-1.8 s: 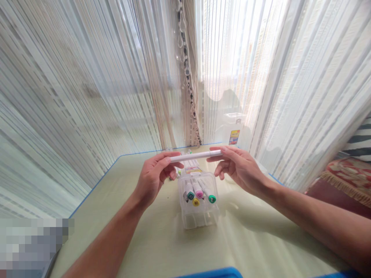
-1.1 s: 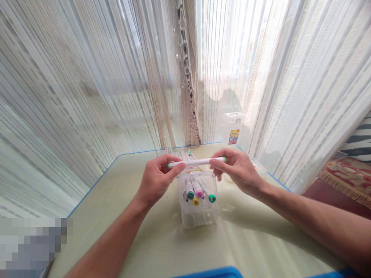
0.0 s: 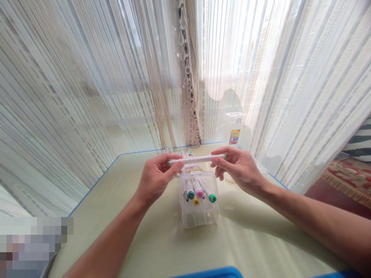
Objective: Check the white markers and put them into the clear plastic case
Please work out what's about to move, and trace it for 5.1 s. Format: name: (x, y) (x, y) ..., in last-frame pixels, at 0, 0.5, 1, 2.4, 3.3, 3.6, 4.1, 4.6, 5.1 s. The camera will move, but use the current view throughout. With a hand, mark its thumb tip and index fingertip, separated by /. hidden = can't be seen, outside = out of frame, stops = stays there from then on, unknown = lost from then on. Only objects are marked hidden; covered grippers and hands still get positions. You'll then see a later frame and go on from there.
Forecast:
white marker with light green ends: (197, 160) (198, 161) (195, 157) (199, 163) (190, 157) (186, 159) (192, 159) (192, 160) (194, 163)
left hand: (187, 164)/(184, 159) (187, 165)/(185, 162) (179, 159)/(180, 156) (188, 167)/(183, 163) (174, 159)/(176, 158) (176, 161)/(173, 162) (176, 161)/(178, 162) (182, 165)/(181, 164) (185, 168)/(182, 166)
right hand: (213, 159)/(212, 157) (211, 160)/(212, 158) (216, 153)/(211, 153) (211, 164)/(214, 166) (207, 151)/(203, 155) (197, 157)/(198, 156) (210, 154)/(205, 154) (209, 156)/(208, 157) (206, 162)/(207, 162)

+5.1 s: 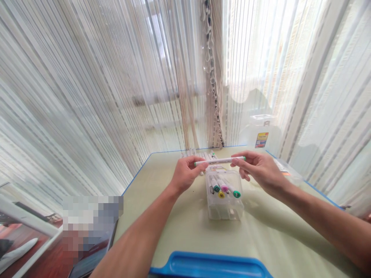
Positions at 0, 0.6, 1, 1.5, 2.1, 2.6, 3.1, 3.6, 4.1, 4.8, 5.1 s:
left hand: (210, 165)/(207, 164) (201, 157)/(206, 159) (210, 163)/(207, 163) (204, 157)/(206, 159) (199, 154)/(204, 156) (208, 159)/(204, 163) (209, 158)/(208, 163) (208, 159)/(208, 159) (207, 157)/(207, 159) (209, 158)/(208, 162) (206, 156)/(207, 158)
right hand: (231, 159)/(231, 160) (236, 154)/(230, 158) (232, 157)/(231, 159) (234, 154)/(230, 156) (241, 149)/(232, 153) (235, 155)/(232, 160) (233, 154)/(231, 161) (232, 159)/(229, 157) (234, 154)/(231, 159) (238, 151)/(235, 166) (234, 156)/(231, 158)

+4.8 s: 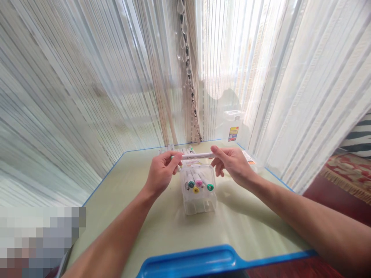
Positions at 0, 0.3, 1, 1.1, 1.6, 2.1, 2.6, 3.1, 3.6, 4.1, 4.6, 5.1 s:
left hand: (184, 155)/(184, 159) (181, 153)/(182, 155) (182, 156)/(181, 153) (182, 155)/(181, 153) (182, 153)/(182, 163) (191, 165)/(187, 154) (187, 162)/(185, 152) (188, 162)/(185, 152) (182, 155)/(182, 154) (183, 159)/(182, 154) (180, 157)/(185, 152) (180, 158)/(185, 152)
right hand: (211, 146)/(209, 161) (208, 151)/(206, 153) (207, 153)/(206, 150) (209, 151)/(206, 153) (213, 145)/(210, 160) (208, 151)/(208, 154) (209, 149)/(210, 154) (209, 151)/(210, 154) (210, 154)/(210, 154) stops

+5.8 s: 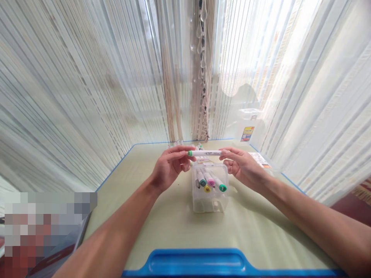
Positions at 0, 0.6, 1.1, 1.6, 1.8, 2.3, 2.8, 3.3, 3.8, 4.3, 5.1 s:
white marker with light green ends: (206, 153) (202, 156) (206, 153) (206, 152) (207, 151) (209, 151) (211, 148) (210, 147) (208, 146) (211, 147) (204, 145)
left hand: (188, 154)/(195, 150) (183, 153)/(192, 154) (186, 152)/(192, 152) (192, 153)/(190, 154) (191, 152)/(189, 151) (192, 153)/(191, 153) (193, 151)/(191, 153) (192, 148)/(197, 145) (187, 145)/(189, 145) (191, 149)/(191, 147) (188, 148)/(188, 142)

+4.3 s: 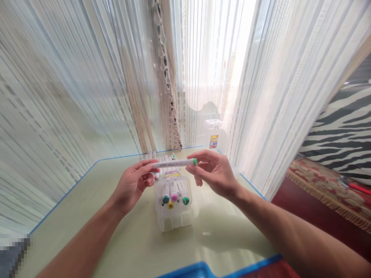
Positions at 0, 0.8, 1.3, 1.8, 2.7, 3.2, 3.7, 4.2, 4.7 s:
white marker with light green ends: (175, 163) (172, 160) (173, 159) (174, 157) (174, 163) (182, 153) (224, 176) (195, 202) (179, 194)
left hand: (156, 166)/(158, 163) (150, 167)/(151, 159) (151, 163)/(152, 157) (152, 164)/(149, 159) (148, 163)/(149, 161) (138, 160)/(147, 161) (146, 164)/(153, 166) stops
right hand: (188, 170)/(188, 162) (188, 163)/(188, 159) (190, 162)/(188, 156) (192, 158)/(190, 153) (190, 171)/(186, 167) (196, 161)/(196, 156) (249, 184)/(247, 176) (205, 227)/(205, 223) (174, 211)/(181, 205)

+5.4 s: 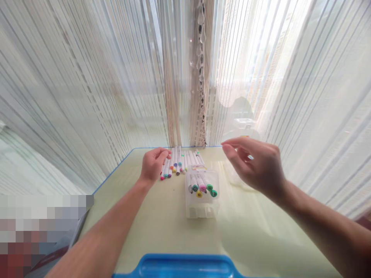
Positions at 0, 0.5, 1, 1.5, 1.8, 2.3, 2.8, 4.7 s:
white marker with red ends: (164, 164) (164, 164) (162, 161) (156, 151) (181, 143) (199, 154) (203, 160) (200, 166)
left hand: (169, 154)/(172, 156) (163, 164)/(163, 162) (160, 168)/(161, 163) (153, 158)/(155, 156) (174, 151)/(176, 146) (191, 160)/(191, 153) (189, 161)/(193, 161) (197, 167)/(196, 163)
right hand: (224, 150)/(221, 154) (218, 163)/(213, 160) (214, 166)/(210, 164) (213, 166)/(211, 165) (218, 156)/(214, 153) (222, 154)/(221, 152) (214, 162)/(216, 161) unknown

